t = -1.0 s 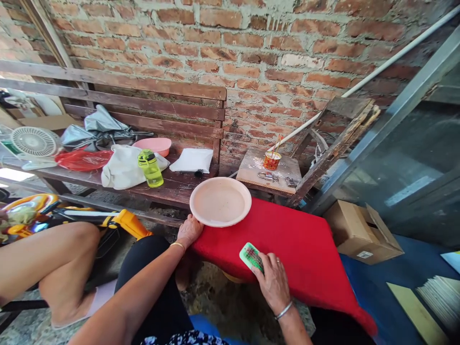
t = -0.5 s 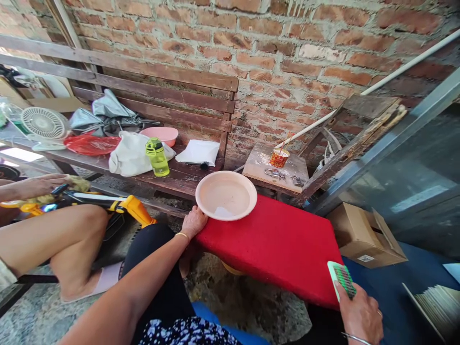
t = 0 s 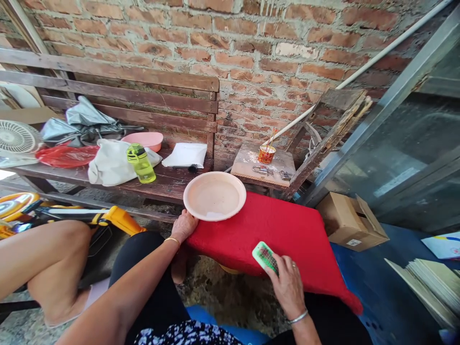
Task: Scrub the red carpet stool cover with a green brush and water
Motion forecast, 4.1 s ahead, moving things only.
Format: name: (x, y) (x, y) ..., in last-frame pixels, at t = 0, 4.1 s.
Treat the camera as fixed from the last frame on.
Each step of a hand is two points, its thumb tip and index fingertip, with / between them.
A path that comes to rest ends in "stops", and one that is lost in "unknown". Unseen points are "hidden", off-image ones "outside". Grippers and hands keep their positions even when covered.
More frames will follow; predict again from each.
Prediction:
green scrub brush: (265, 258) (285, 221)
right hand: (268, 266)/(272, 255) (288, 227)/(290, 222)

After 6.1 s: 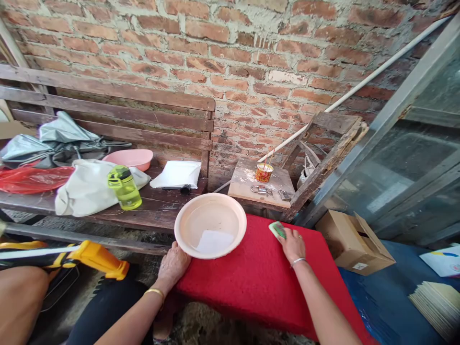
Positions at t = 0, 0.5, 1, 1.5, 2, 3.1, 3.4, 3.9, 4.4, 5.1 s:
green scrub brush: (278, 232) (306, 252) (258, 265) (312, 287) (273, 287) (324, 292) (263, 291) (322, 292) (270, 281) (231, 282)
right hand: (280, 236)/(284, 231) (304, 252)/(312, 249) (254, 270)/(259, 254) (305, 290)/(317, 278) (270, 295)/(274, 276) (316, 291)/(325, 285) (263, 298)/(267, 283) (314, 291)/(322, 285) (269, 290)/(272, 277) (230, 288)/(232, 276)

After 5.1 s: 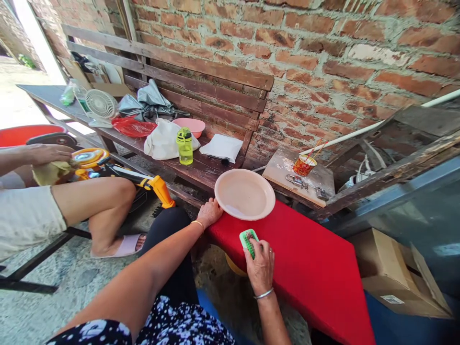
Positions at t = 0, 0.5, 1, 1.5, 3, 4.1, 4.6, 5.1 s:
green scrub brush: (250, 243) (308, 265) (288, 252) (274, 252) (334, 286) (306, 272) (280, 260) (293, 261)
right hand: (249, 247)/(251, 240) (302, 266)/(310, 264) (286, 256)/(290, 250) (273, 257)/(279, 250) (324, 280)/(334, 279) (301, 274)/(308, 270) (279, 264)/(283, 257) (291, 265)/(296, 260)

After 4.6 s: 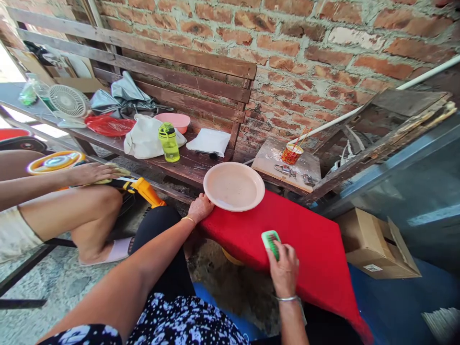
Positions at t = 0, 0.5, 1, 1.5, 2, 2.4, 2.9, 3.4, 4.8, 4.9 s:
green scrub brush: (272, 245) (284, 245) (281, 224) (326, 251) (260, 221) (327, 241) (308, 239) (305, 242) (251, 229) (271, 230)
right hand: (270, 250)/(274, 243) (281, 249)/(287, 244) (279, 225)/(284, 222) (320, 248)/(332, 252) (263, 224)/(266, 218) (322, 237)/(332, 242) (302, 240)/(308, 235) (300, 245)/(306, 240) (251, 236)/(252, 226) (267, 238)/(270, 231)

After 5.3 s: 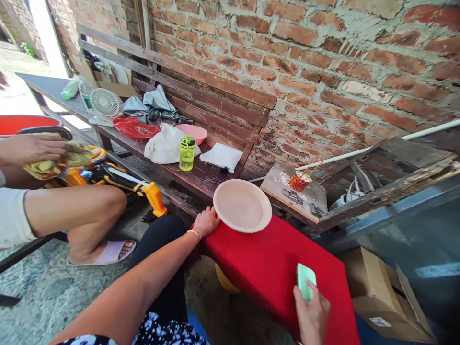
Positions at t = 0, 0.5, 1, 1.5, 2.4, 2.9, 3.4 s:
green scrub brush: (307, 282) (314, 294) (244, 269) (350, 332) (323, 305) (250, 254) (288, 269)
right hand: (297, 286)/(304, 281) (306, 295)/(310, 293) (246, 280)/(248, 269) (334, 323)/(339, 324) (312, 303)/(320, 305) (245, 262)/(248, 255) (280, 273)/(287, 272)

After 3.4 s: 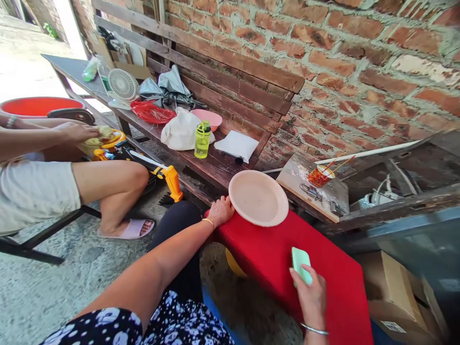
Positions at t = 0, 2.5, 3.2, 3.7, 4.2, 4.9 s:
green scrub brush: (302, 265) (329, 273) (345, 289) (317, 285) outside outside
right hand: (294, 269)/(301, 268) (321, 270)/(325, 273) (336, 290)/(341, 290) (315, 292)/(317, 286) (373, 344)/outside (360, 333)/(364, 337)

